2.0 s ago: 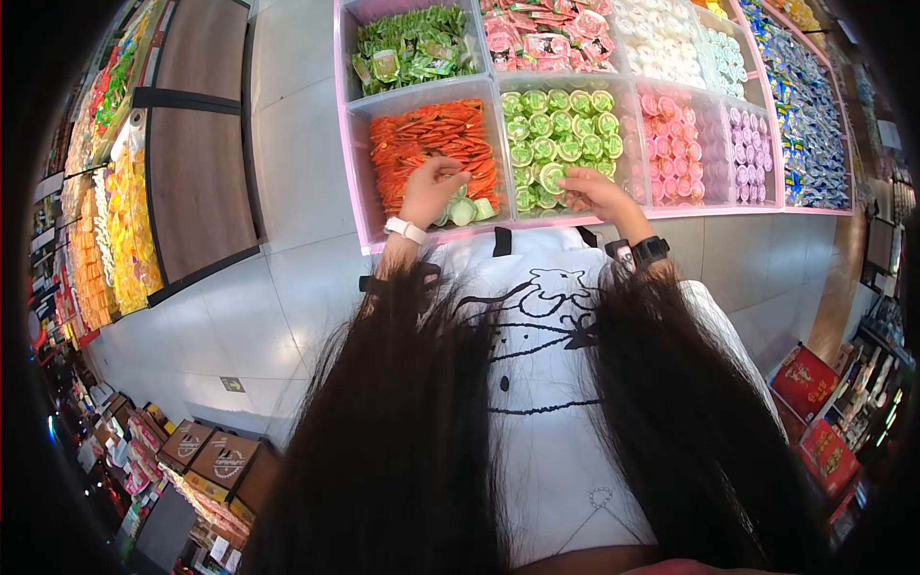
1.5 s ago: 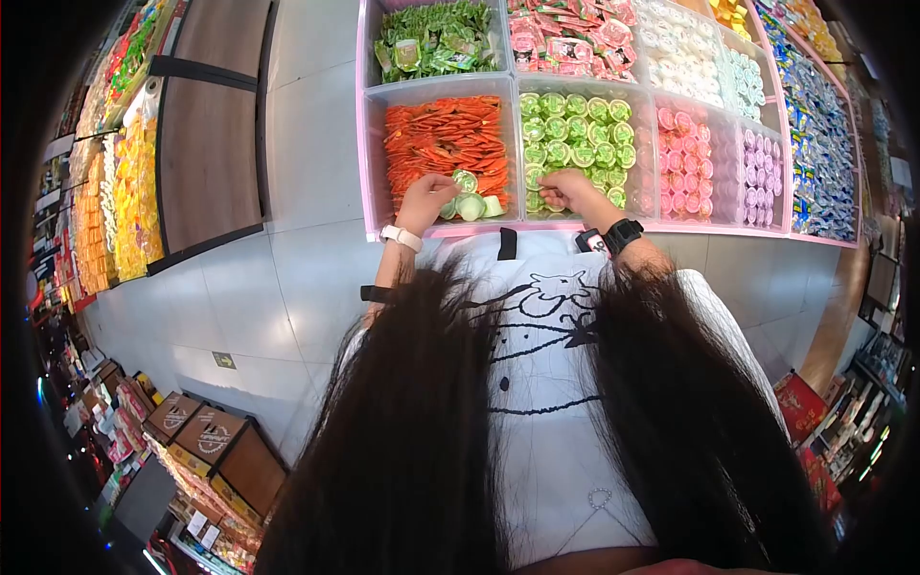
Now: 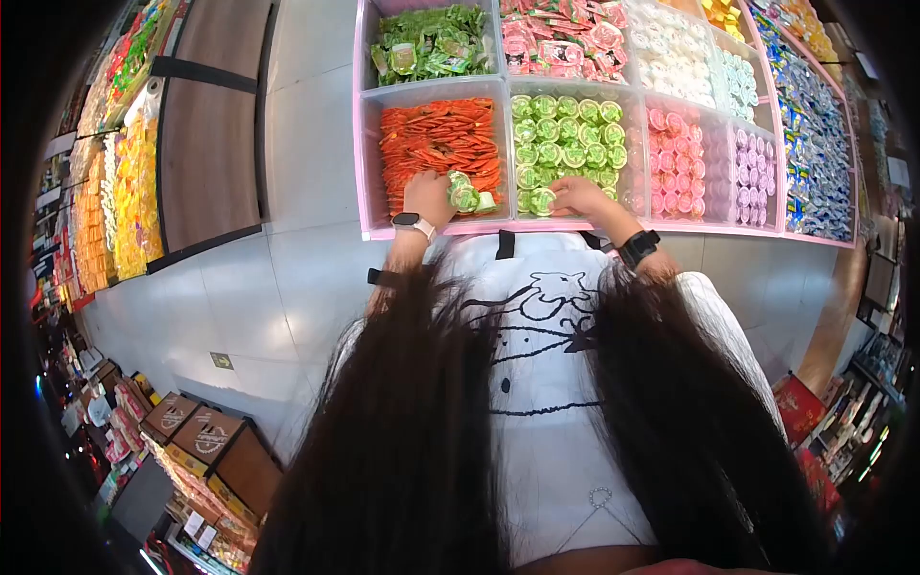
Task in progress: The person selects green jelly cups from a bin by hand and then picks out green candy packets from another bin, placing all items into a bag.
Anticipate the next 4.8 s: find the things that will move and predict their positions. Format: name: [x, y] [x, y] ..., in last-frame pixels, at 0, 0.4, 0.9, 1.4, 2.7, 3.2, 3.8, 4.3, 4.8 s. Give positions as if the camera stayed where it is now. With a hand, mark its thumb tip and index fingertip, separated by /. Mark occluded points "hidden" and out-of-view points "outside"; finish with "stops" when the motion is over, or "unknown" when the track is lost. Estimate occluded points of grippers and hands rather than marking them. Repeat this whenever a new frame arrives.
green jelly cup: [464, 197] [466, 194] [462, 184] [560, 182] [552, 172] stops
green jelly cup: [484, 200] [484, 200] [484, 200] hidden [491, 174] [567, 195] stops
left hand: [453, 206]/[449, 184] [467, 210]/[460, 187] [471, 200]/[453, 187] [497, 192]/[479, 176] [484, 185]/[475, 190] [480, 176]/[475, 178] [476, 179]/[470, 184] [477, 181]/[468, 189] [474, 183]/[467, 193]
right hand: [553, 203]/[551, 189] [531, 203]/[537, 199] [546, 195]/[558, 195] [562, 182]/[562, 173] [554, 182]/[556, 170] [565, 200]/[567, 187] [571, 190]/[567, 180] [556, 182]/[563, 184] [557, 172]/[565, 176]

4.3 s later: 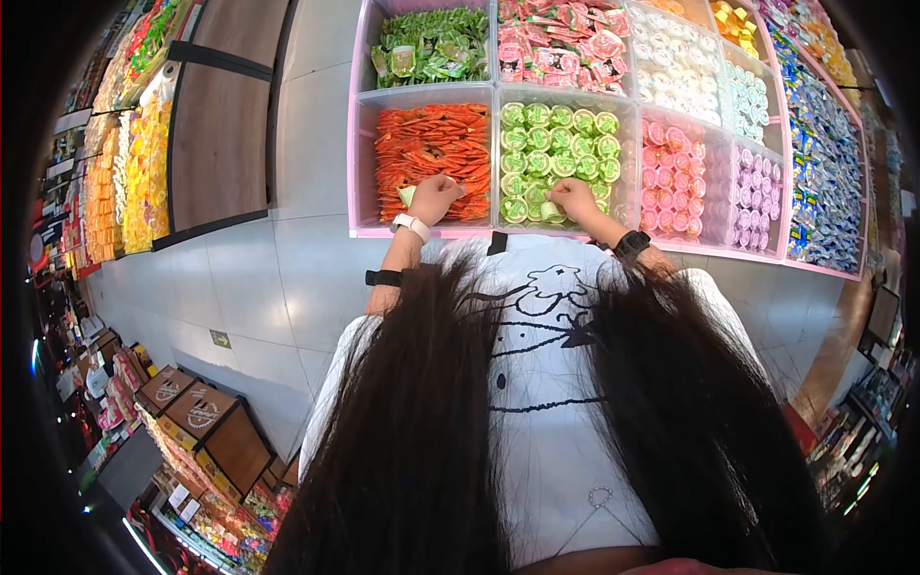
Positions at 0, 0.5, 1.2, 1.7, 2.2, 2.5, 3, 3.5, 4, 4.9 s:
right hand: [545, 194]/[553, 196] [546, 183]/[554, 188] [559, 192]/[558, 194] [555, 211]/[553, 200] [548, 207]/[552, 205] [544, 209]/[552, 211] [546, 212]/[554, 210] [541, 211]/[548, 211] [544, 209]/[550, 212] [545, 218]/[547, 201]

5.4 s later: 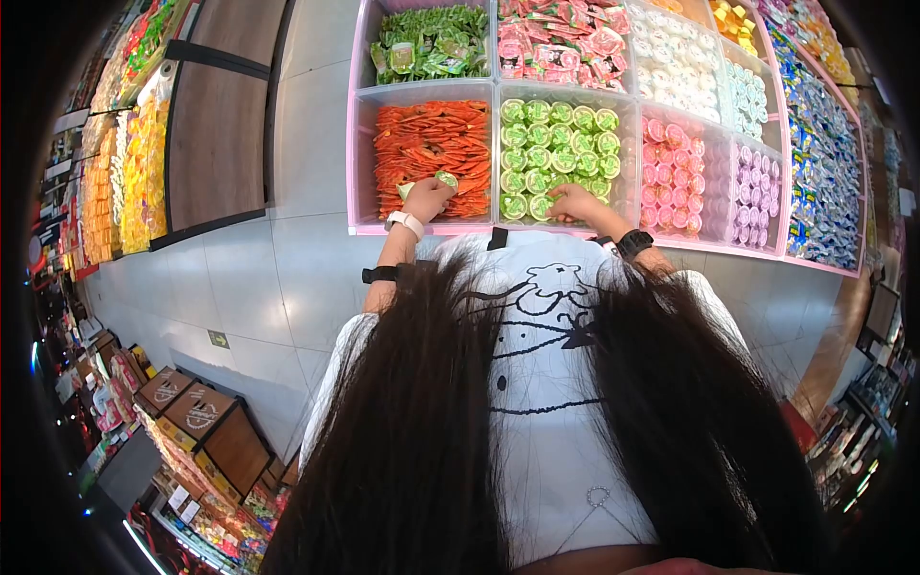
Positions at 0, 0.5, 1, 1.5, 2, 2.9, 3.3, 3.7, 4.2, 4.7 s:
green jelly cup: [446, 181] [446, 181] [447, 183] [451, 183] [479, 184] [545, 188] [563, 186] [557, 192] [559, 185] [560, 182]
left hand: [454, 186]/[450, 196] [455, 187]/[450, 196] [447, 189]/[439, 186] [448, 192]/[443, 170] [466, 190]/[443, 175] [551, 209]/[545, 175] [454, 189]/[441, 169] [443, 209]/[433, 189] [436, 199]/[429, 192] [436, 199]/[429, 192]
right hand: [546, 213]/[548, 199] [548, 210]/[550, 203] [552, 204]/[559, 208] [560, 183]/[561, 188] [545, 186]/[544, 190] [544, 198]/[540, 190] [576, 195]/[574, 194] [566, 198]/[571, 194] [568, 192]/[573, 190] [569, 186]/[571, 187]

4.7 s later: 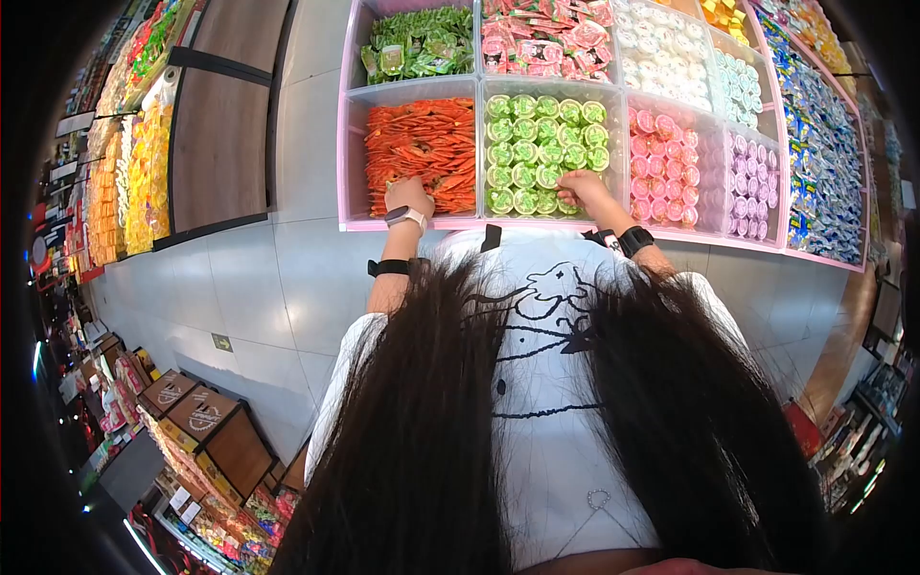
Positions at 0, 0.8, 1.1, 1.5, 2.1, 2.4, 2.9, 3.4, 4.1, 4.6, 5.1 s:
green jelly cup: hidden [494, 187] [536, 192] [557, 201] [550, 201] stops
green jelly cup: [422, 202] [422, 202] [422, 202] hidden hidden hidden [428, 189] [430, 183] [585, 181] [572, 177] [572, 177]
left hand: [423, 195]/[417, 189] [486, 189]/[483, 171] [516, 185]/[513, 169] [431, 194]/[417, 181] [427, 196]/[417, 187] [430, 199]/[420, 188] [433, 201]/[420, 189] [438, 189]/[424, 178] [483, 164]/[470, 126] [407, 202]/[390, 181] [403, 193]/[391, 176]
right hand: [557, 179]/[559, 181] [544, 183]/[542, 178] [549, 193]/[548, 188] [565, 201]/[568, 197] [557, 201]/[564, 201] [557, 200]/[566, 203] [557, 199]/[564, 198] [561, 195]/[573, 203] [579, 179]/[582, 177] [571, 180]/[578, 180] [569, 179]/[574, 184]

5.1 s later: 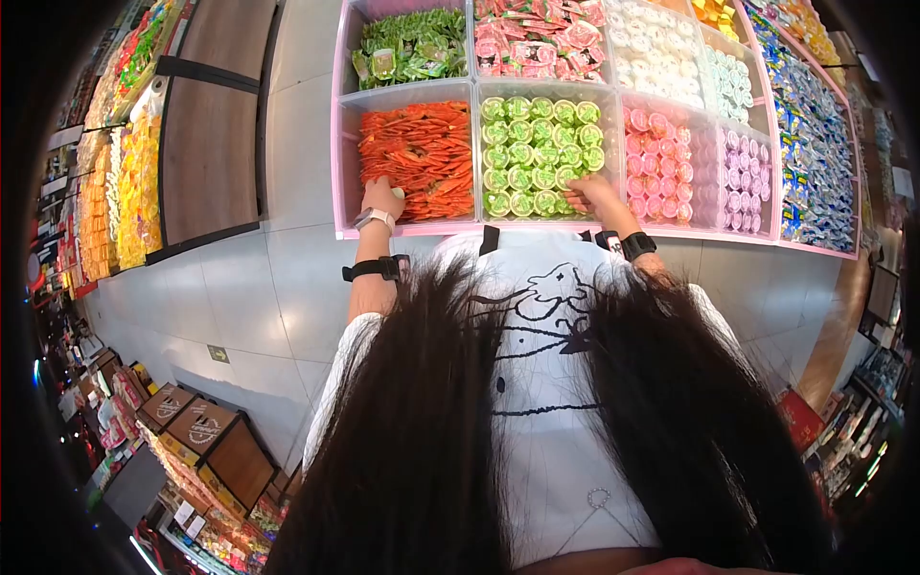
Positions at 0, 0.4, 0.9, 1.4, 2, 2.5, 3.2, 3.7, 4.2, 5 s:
green jelly cup: [397, 193] [422, 181] [555, 207] [571, 206] [566, 204] [566, 203] [566, 203] [567, 202] [567, 202] hidden
left hand: [399, 199]/[386, 182] [424, 181]/[410, 183] [562, 186]/[549, 198] [540, 200]/[562, 181] [535, 198]/[557, 179] [536, 197]/[555, 181] [534, 198]/[542, 189] [536, 198]/[538, 194] [522, 208]/[526, 198] [278, 243]/[276, 238]
right hand: [566, 180]/[570, 184] [578, 177]/[589, 181] [561, 205]/[558, 186] [572, 207]/[578, 201] [566, 206]/[576, 204] [565, 207]/[578, 203] [575, 194]/[584, 180] [579, 202]/[585, 194] [580, 200]/[591, 194] [340, 220]/[340, 207]

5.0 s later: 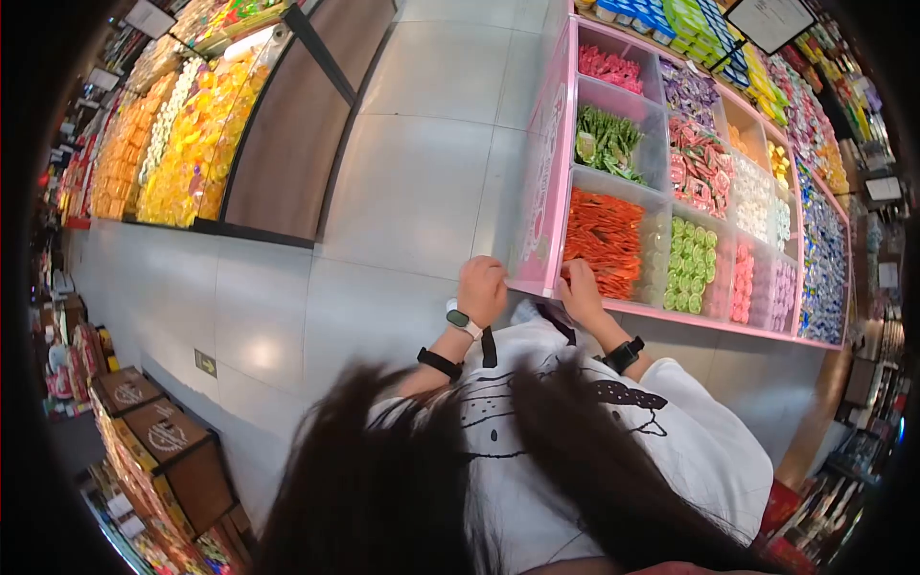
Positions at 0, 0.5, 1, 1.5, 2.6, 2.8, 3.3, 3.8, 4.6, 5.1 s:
green candy packet: hidden hidden hidden [636, 174] [636, 174] [636, 174] [636, 174] [624, 158] [588, 145] [587, 146]
left hand: [500, 280]/[505, 275] [461, 251]/[465, 249] [538, 108]/[543, 105] [613, 94]/[622, 96] [615, 88]/[632, 101] [616, 89]/[631, 101] [613, 91]/[625, 102] [618, 93]/[629, 98] [633, 144]/[635, 148] [655, 136]/[658, 140]
right hand: [566, 279]/[569, 267] [559, 241]/[560, 246] [566, 197]/[564, 202] [633, 156]/[639, 163] [639, 130]/[637, 129] [631, 130]/[630, 133] [613, 130]/[628, 133] [630, 151]/[627, 151] [601, 147]/[598, 147] [602, 153]/[598, 152]

